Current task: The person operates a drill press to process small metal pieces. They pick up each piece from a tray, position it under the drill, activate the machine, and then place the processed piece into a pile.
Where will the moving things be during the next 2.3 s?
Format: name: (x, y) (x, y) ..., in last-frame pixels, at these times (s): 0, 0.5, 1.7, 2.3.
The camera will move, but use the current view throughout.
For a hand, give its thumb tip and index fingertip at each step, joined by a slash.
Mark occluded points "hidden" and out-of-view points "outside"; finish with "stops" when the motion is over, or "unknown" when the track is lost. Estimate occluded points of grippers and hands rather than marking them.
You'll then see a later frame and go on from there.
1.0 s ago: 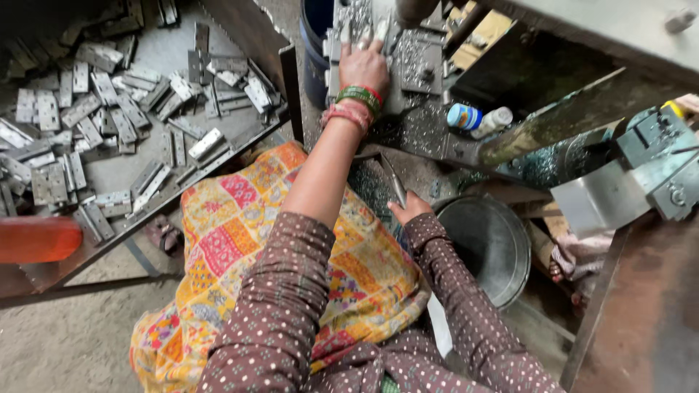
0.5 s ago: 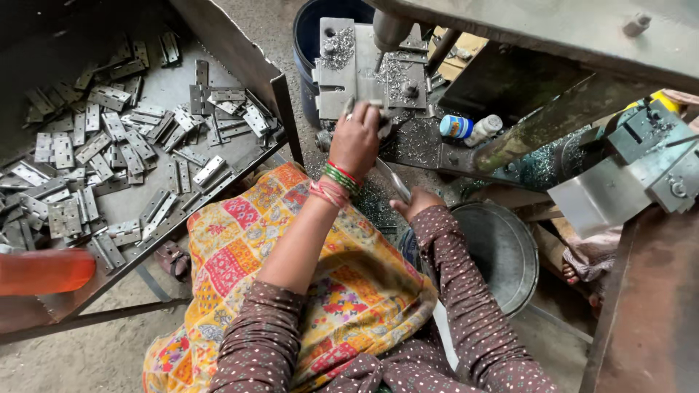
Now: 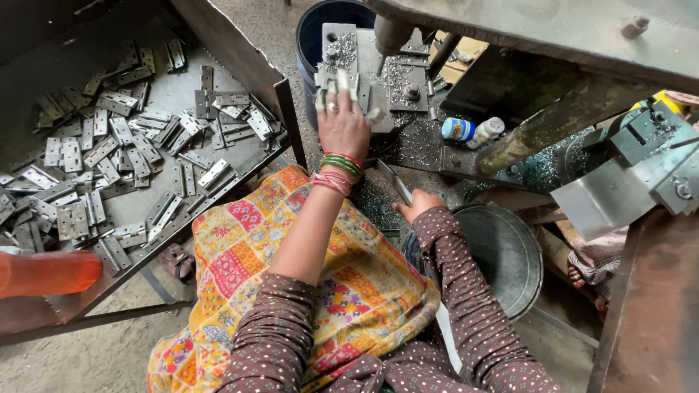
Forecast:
steel drill press lever handle: (398, 184) (395, 193) (384, 204) (355, 188)
left hand: (358, 115)/(352, 94) (371, 108)/(370, 105) (357, 112)/(357, 111) (329, 91)/(320, 90)
right hand: (393, 205)/(416, 204) (392, 211)/(411, 212) (377, 217)/(391, 216) (357, 212)/(364, 212)

